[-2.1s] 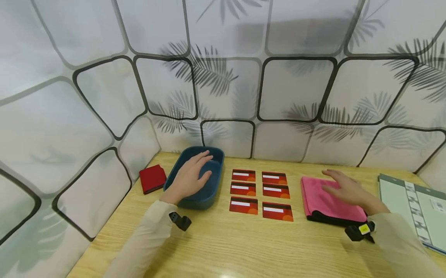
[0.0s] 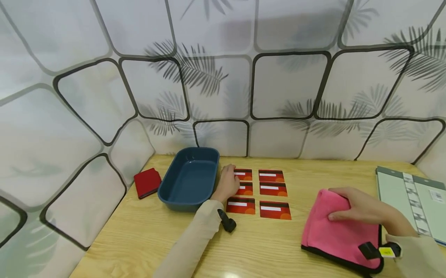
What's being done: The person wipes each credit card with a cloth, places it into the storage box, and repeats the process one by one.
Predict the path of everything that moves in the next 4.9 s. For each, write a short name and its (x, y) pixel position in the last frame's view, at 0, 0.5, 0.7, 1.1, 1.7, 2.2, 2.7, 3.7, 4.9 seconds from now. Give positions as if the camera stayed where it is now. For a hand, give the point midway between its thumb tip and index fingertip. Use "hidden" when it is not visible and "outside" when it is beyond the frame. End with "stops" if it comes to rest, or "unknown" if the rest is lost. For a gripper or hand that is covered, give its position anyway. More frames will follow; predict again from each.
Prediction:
pink cloth with black trim: (340, 232) (338, 233) (337, 233) (336, 234) (334, 233) (334, 234) (336, 233) (335, 232) (330, 230)
red credit card: (241, 175) (241, 175) (241, 175) (241, 175) (242, 174) (242, 175) (242, 174) (242, 167) (263, 174)
left hand: (236, 171) (236, 172) (235, 172) (237, 173) (236, 174) (236, 174) (237, 172) (239, 162) (253, 166)
right hand: (324, 208) (320, 213) (320, 213) (318, 214) (316, 212) (316, 212) (317, 211) (317, 211) (314, 208)

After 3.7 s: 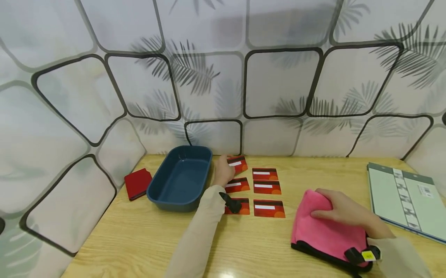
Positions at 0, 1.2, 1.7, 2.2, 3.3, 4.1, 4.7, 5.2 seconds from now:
pink cloth with black trim: (328, 229) (323, 228) (299, 223) (286, 220) (284, 210) (287, 209) (306, 203) (325, 201)
red credit card: (236, 165) (256, 173) (262, 182) (263, 185) hidden (264, 188) (267, 185) (264, 183)
left hand: (233, 161) (246, 164) (249, 173) (259, 179) (262, 186) (255, 187) (253, 181) (249, 180)
right hand: (310, 208) (307, 206) (287, 200) (266, 194) (270, 189) (272, 188) (293, 182) (311, 178)

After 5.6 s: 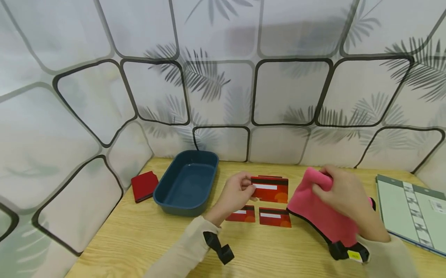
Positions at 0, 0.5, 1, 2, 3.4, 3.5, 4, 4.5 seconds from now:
pink cloth with black trim: (326, 208) (323, 211) (319, 218) (299, 229) (287, 214) (288, 214) (295, 213) (309, 209)
red credit card: (269, 189) (262, 183) (263, 175) (266, 179) hidden hidden (270, 189) (270, 188)
right hand: (316, 180) (312, 185) (303, 198) (282, 210) (269, 191) (269, 190) (274, 189) (289, 185)

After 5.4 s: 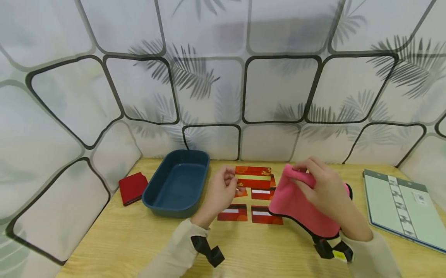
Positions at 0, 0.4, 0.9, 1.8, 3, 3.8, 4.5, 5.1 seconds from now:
pink cloth with black trim: (305, 202) (303, 204) (303, 208) (298, 213) (305, 211) (312, 209) stops
red credit card: (253, 177) (238, 168) (192, 151) (192, 174) (199, 175) stops
left hand: (238, 176) (224, 167) (178, 149) (183, 166) (229, 157) (251, 170) (253, 177) (253, 177)
right hand: (291, 175) (290, 175) (288, 179) (283, 187) (288, 186) (295, 184) stops

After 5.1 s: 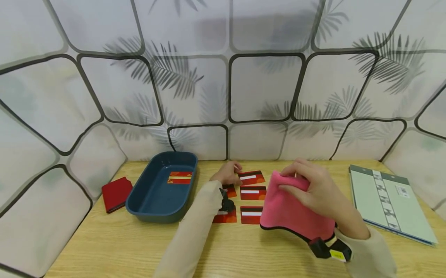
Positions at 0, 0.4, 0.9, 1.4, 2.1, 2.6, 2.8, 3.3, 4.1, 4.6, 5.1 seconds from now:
pink cloth with black trim: (296, 207) (296, 208) (298, 208) (298, 211) (288, 212) (288, 211) (287, 212) (292, 211) (318, 201) (310, 201) (309, 202)
red credit card: (251, 178) (247, 173) (244, 170) (262, 163) (264, 180) (263, 183) (263, 185) (261, 187) (260, 184) (256, 177) (259, 180)
left hand: (242, 177) (240, 179) (238, 167) (251, 160) (264, 178) (263, 182) (262, 184) (257, 183) (243, 177) (242, 171) (247, 180)
right hand: (278, 183) (279, 182) (280, 181) (279, 183) (268, 183) (267, 186) (268, 188) (272, 184) (294, 171) stops

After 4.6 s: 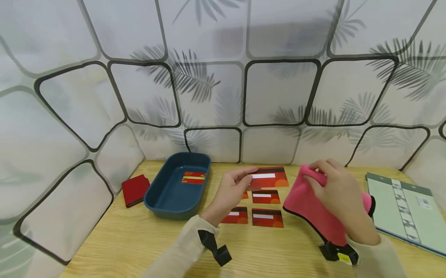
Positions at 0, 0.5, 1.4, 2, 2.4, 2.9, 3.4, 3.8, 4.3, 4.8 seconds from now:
pink cloth with black trim: (323, 205) (321, 206) (301, 218) (300, 226) (295, 229) (296, 222) (298, 224) (302, 220) (308, 218) (318, 213)
red credit card: (268, 178) (271, 181) (268, 186) (265, 181) (271, 188) (272, 187) (271, 191) (269, 194) (273, 191) (271, 188)
left hand: (255, 172) (259, 181) (256, 182) (253, 177) (262, 184) (273, 192) (272, 195) (268, 191) (263, 187) (257, 181)
right hand: (307, 173) (308, 174) (283, 189) (276, 202) (269, 205) (274, 196) (277, 198) (281, 193) (289, 189) (300, 185)

